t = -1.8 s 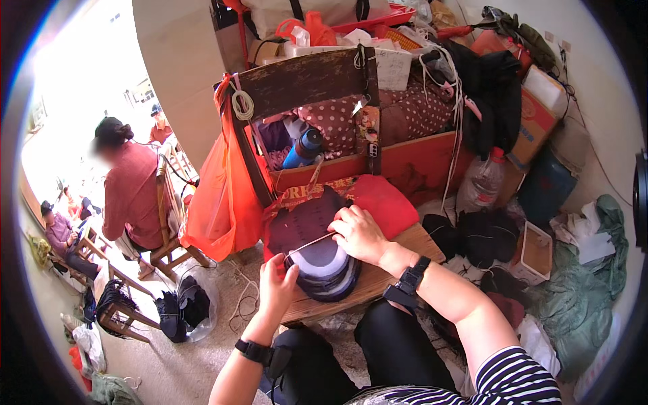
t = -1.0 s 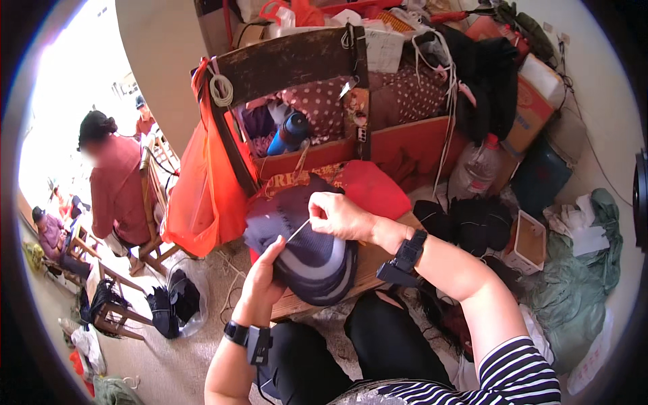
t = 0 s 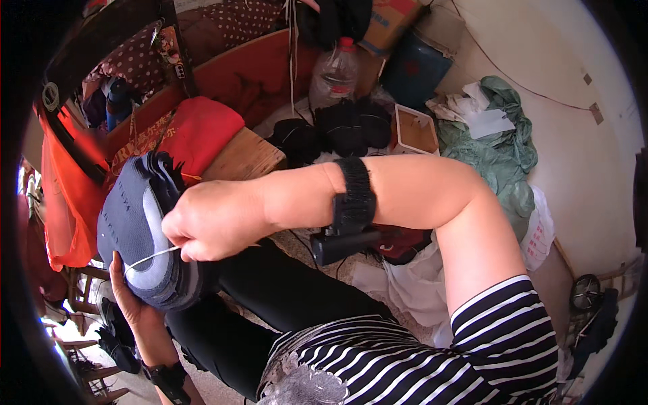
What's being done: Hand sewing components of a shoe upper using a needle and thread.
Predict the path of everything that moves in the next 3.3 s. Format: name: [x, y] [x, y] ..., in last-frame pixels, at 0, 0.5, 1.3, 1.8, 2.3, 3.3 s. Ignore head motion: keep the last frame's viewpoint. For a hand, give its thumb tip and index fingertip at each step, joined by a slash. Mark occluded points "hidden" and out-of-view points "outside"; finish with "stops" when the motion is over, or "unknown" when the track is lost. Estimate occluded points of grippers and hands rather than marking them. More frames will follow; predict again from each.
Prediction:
stack of navy and grey shoe uppers: [150, 231] [144, 244] [106, 333] [173, 382] [202, 367] [213, 352]
pale rubber band: [152, 256] [186, 311] [233, 260] hidden hidden hidden
left hand: [113, 252]/[131, 236] [121, 265]/[138, 242] [103, 366]/[104, 340] [169, 399]/[170, 384] [197, 381]/[200, 369] [242, 359]/[215, 365]
right hand: [187, 260]/[190, 244] [217, 324]/[214, 309] [232, 254]/[230, 247] [242, 246]/[239, 244] [239, 244]/[237, 243] [223, 251]/[219, 251]

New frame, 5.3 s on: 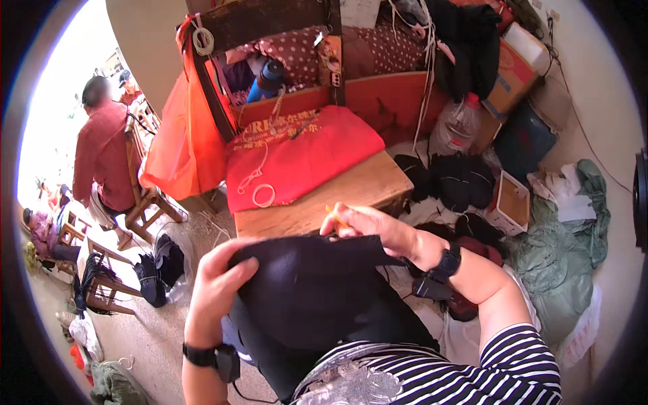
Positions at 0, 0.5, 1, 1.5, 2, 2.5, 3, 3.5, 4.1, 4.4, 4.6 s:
single navy knit shoe upper: [304, 283] [325, 280] [328, 230] [330, 269] [207, 250] [212, 249] [276, 185] [349, 128] [308, 92] [243, 62] [205, 72]
yellow needle tool: [332, 213] [370, 253] [394, 184] [398, 200] [461, 271] [440, 263] [550, 156] [460, 108] [466, 190] [551, 88] [564, 101]
maroon pinstriped cloth: [478, 253] [478, 253] [478, 253] [478, 253] [478, 253] [498, 246] [502, 213] [411, 217] [423, 198] [437, 144] [418, 140]
left hand: [255, 265]/[258, 243] [294, 235]/[298, 225] [266, 243]/[269, 227] [271, 281]/[283, 254] [182, 268]/[191, 245] [164, 274]/[179, 251] [245, 209]/[282, 180] [360, 128]/[408, 126] [316, 86]/[348, 72] [235, 56]/[259, 41] [184, 75]/[200, 58]
right hand: [339, 209]/[327, 230] [368, 267]/[352, 266] [401, 177]/[394, 197] [392, 209]/[373, 219] [451, 278]/[453, 283] [439, 268]/[441, 269] [548, 166]/[543, 169] [465, 140]/[457, 148] [463, 204]/[461, 203] [551, 104]/[544, 106] [571, 128]/[561, 133]

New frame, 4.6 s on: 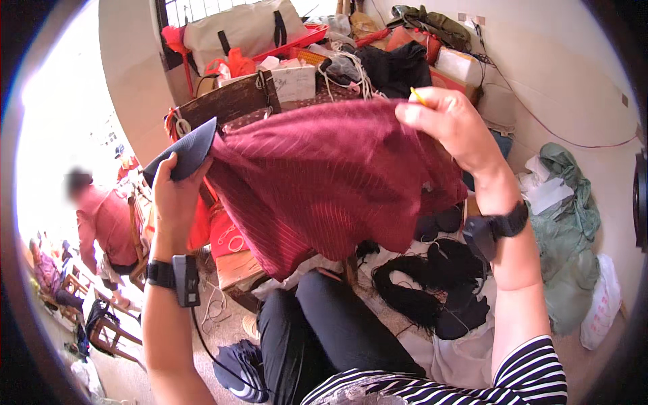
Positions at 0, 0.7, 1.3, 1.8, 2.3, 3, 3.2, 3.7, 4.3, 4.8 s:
single navy knit shoe upper: [184, 152] [219, 346] [291, 306] stops
yellow needle tool: [417, 96] hidden hidden [371, 344] [373, 380] [457, 333] [455, 332] [450, 330] hidden hidden
maroon pinstriped cloth: [329, 177] [317, 343] [332, 327] [344, 312] [335, 341] [346, 317] stops
left hand: [171, 155]/[180, 144] [209, 345]/[214, 340] [273, 367]/[270, 374] [301, 378]/[310, 369] outside/[278, 402] [293, 356]/[298, 330] [305, 351]/[307, 318] [303, 351]/[301, 323] [305, 346]/[305, 320] [304, 344]/[303, 320]
right hand: [400, 114]/[399, 123] [372, 309]/[370, 309] [379, 322]/[379, 322] [368, 360]/[368, 343] [386, 374]/[367, 371] [446, 336]/[448, 339] [452, 335]/[454, 340] [443, 333]/[445, 338] [457, 337]/[465, 344] [461, 326]/[456, 339]

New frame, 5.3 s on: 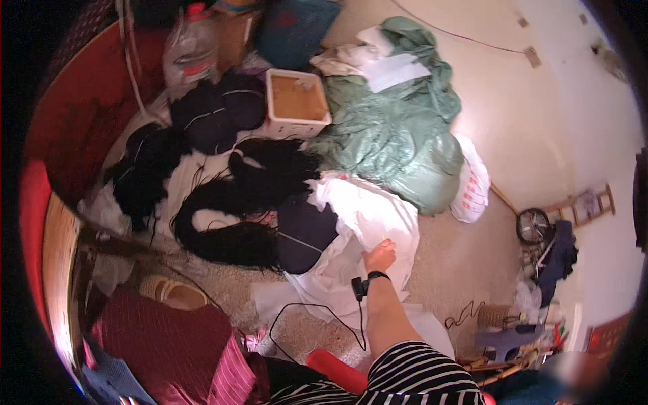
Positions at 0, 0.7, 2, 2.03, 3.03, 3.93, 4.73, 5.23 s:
white woven sack: [370, 233] [373, 253] [361, 242] [362, 242] [357, 248] [359, 247] [355, 254] [354, 252]
right hand: [372, 248]/[384, 243] [422, 218]/[429, 213] [368, 275]/[381, 268] [370, 276]/[382, 269] [354, 342]/[359, 342] [365, 244]/[367, 243] [365, 250]/[367, 248] [380, 252]/[382, 248]

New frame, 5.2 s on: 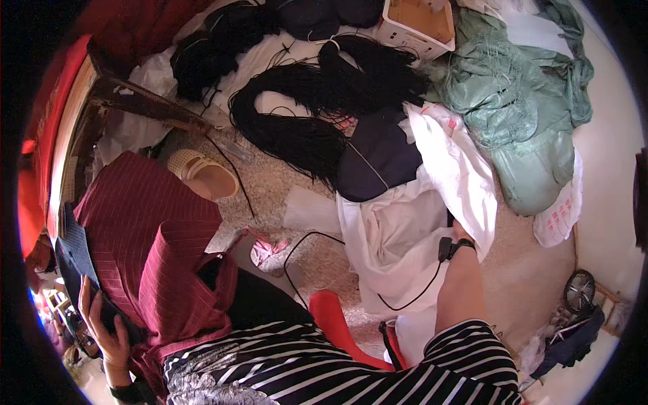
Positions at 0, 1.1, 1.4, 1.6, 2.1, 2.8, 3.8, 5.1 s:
yellow needle tool: hidden [456, 194] [428, 186] [408, 181] [302, 124] [284, 127] [120, 339] [191, 311]
white woven sack: [425, 208] [423, 241] [424, 225] [402, 183] stops
single black cord: hidden hidden hidden hidden hidden [287, 119] [87, 270] [73, 297]
left hand: [110, 315]/[95, 292] [116, 307]/[102, 286] [116, 309]/[105, 287] [115, 311]/[105, 289] [123, 317]/[111, 292] [122, 313]/[110, 289] [71, 311]/[77, 260] [68, 287]/[67, 269]
right hand: [448, 222]/[452, 219] [454, 199]/[459, 205] [475, 219]/[473, 224] [408, 186]/[414, 190] [301, 132]/[307, 130] [288, 132]/[293, 133] [120, 346]/[123, 338] [189, 315]/[197, 305]

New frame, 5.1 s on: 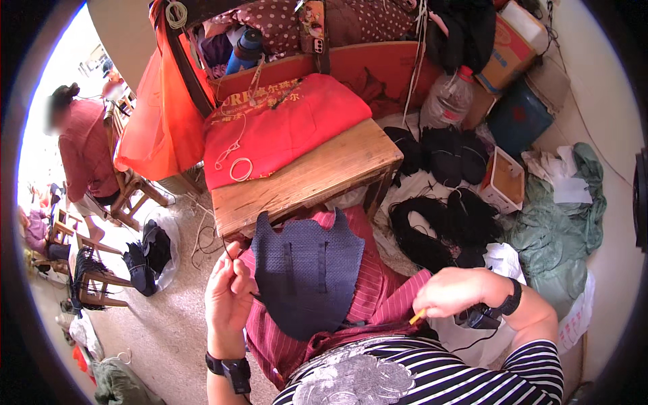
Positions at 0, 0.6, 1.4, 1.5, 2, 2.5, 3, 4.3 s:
yellow needle tool: [417, 317] [330, 231] [325, 231] [325, 232] [325, 232] [323, 237] [305, 250] [367, 238]
single black cord: [241, 275] [314, 251] [312, 251] [313, 251] [314, 250] hidden hidden hidden
left hand: [229, 261]/[239, 246] [309, 259]/[315, 254] [310, 254]/[313, 247] [310, 255]/[313, 248] [311, 255]/[314, 247] [312, 256]/[314, 245] [296, 257]/[296, 250] [261, 281]/[248, 264]
right hand: [425, 315]/[421, 314] [335, 222]/[321, 237] [327, 221]/[318, 231] [328, 221]/[318, 231] [330, 223]/[318, 231] [327, 232]/[315, 235] [313, 243]/[304, 245] [362, 246]/[371, 254]

